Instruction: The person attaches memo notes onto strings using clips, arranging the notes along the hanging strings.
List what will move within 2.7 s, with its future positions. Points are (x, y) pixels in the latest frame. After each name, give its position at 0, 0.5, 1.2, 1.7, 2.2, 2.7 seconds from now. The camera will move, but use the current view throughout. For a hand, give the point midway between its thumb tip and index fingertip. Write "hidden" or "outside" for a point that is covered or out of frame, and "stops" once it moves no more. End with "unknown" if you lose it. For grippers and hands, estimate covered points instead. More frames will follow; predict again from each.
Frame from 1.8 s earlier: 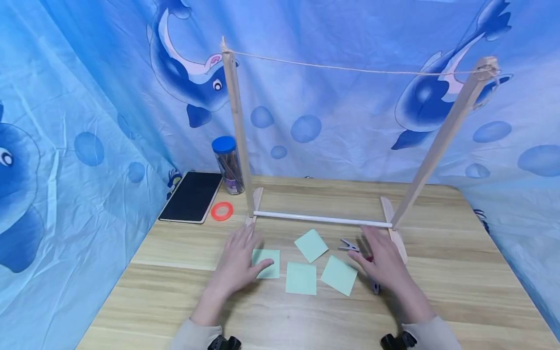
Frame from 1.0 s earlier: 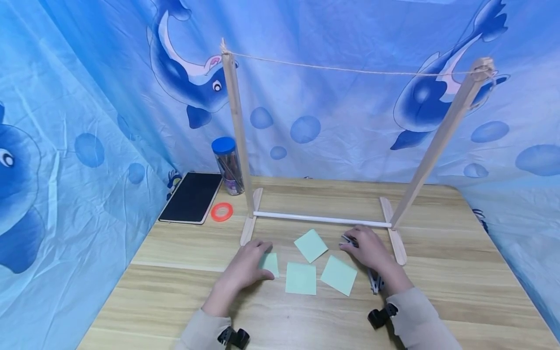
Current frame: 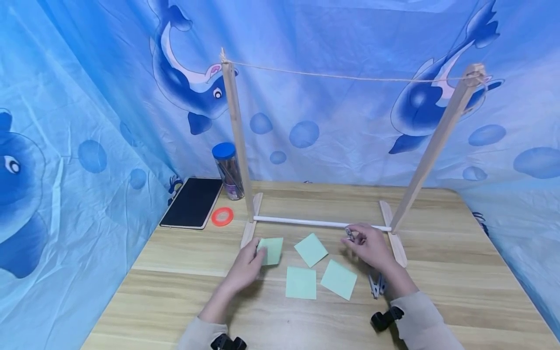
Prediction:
green memo note: (270, 251) (274, 238) (262, 221) (259, 196) (263, 166) (258, 134)
gray clothespin: (352, 234) (349, 224) (334, 209) (325, 179) (309, 136) (292, 94)
left hand: (262, 250) (256, 233) (254, 205) (245, 184) (243, 154) (235, 120)
right hand: (340, 236) (338, 226) (329, 208) (322, 180) (310, 133) (292, 87)

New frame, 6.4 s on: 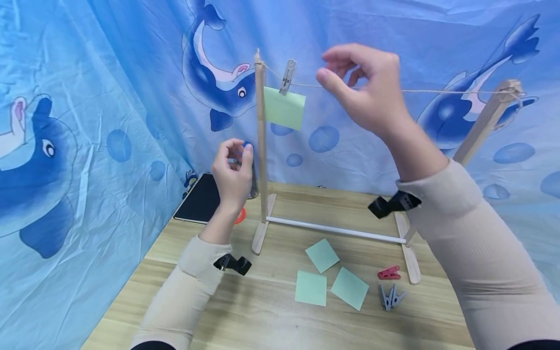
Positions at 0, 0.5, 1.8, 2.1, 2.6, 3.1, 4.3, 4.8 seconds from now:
green memo note: (322, 256) (322, 256) (326, 256) (327, 256) (323, 258) (324, 258) (319, 247) (318, 239)
red clothespin: (389, 273) (389, 273) (395, 271) (399, 274) (402, 290) (394, 279) (417, 276) (411, 262)
gray clothespin: (387, 297) (387, 297) (387, 297) (387, 297) (392, 303) (442, 307) stops
gray clothespin: (396, 297) (396, 297) (396, 297) (396, 297) (409, 311) (412, 317) hidden hidden
left hand: (242, 144) (276, 196) (315, 247) (317, 246) (314, 254) (316, 251) (306, 241) (304, 235)
right hand: (318, 65) (348, 177) (382, 267) (384, 275) (393, 298) (384, 283) (413, 270) (414, 261)

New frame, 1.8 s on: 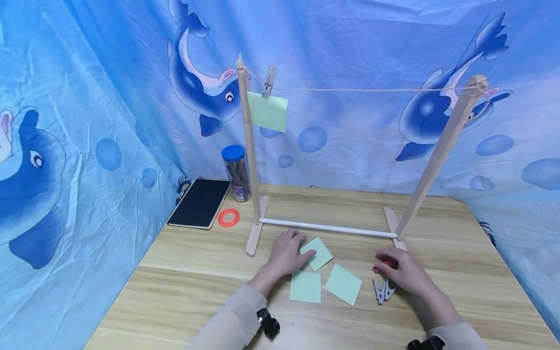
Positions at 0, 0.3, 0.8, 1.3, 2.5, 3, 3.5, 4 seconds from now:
green memo note: (317, 254) (318, 254) (315, 256) (315, 256) (310, 246) (308, 237) (311, 227) (314, 202)
red clothespin: (385, 265) (389, 268) (392, 284) (384, 273) (406, 269) (399, 255) (392, 239) (395, 215)
gray clothespin: (379, 293) (379, 293) (381, 296) (426, 296) stops
gray clothespin: (388, 291) (388, 291) (398, 303) (400, 308) hidden hidden hidden (436, 308)
left hand: (307, 246) (309, 245) (307, 252) (308, 249) (298, 240) (296, 234) (298, 221) (298, 195)
right hand: (373, 262) (375, 270) (384, 291) (374, 277) (402, 263) (402, 254) (400, 243) (404, 210)

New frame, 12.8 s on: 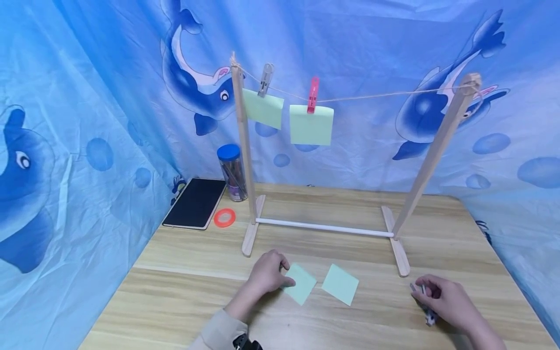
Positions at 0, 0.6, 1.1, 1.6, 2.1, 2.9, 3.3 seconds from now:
green memo note: (299, 284) (306, 262) (305, 232) (315, 204) (341, 179) (362, 149) (364, 145)
gray clothespin: (419, 291) (420, 277) (426, 261) (427, 245) (425, 195) (422, 127) (403, 80)
left hand: (286, 281) (290, 268) (289, 232) (297, 202) (319, 176) (339, 145) (342, 139)
right hand: (412, 293) (414, 278) (420, 261) (422, 244) (430, 191) (430, 116) (408, 60)

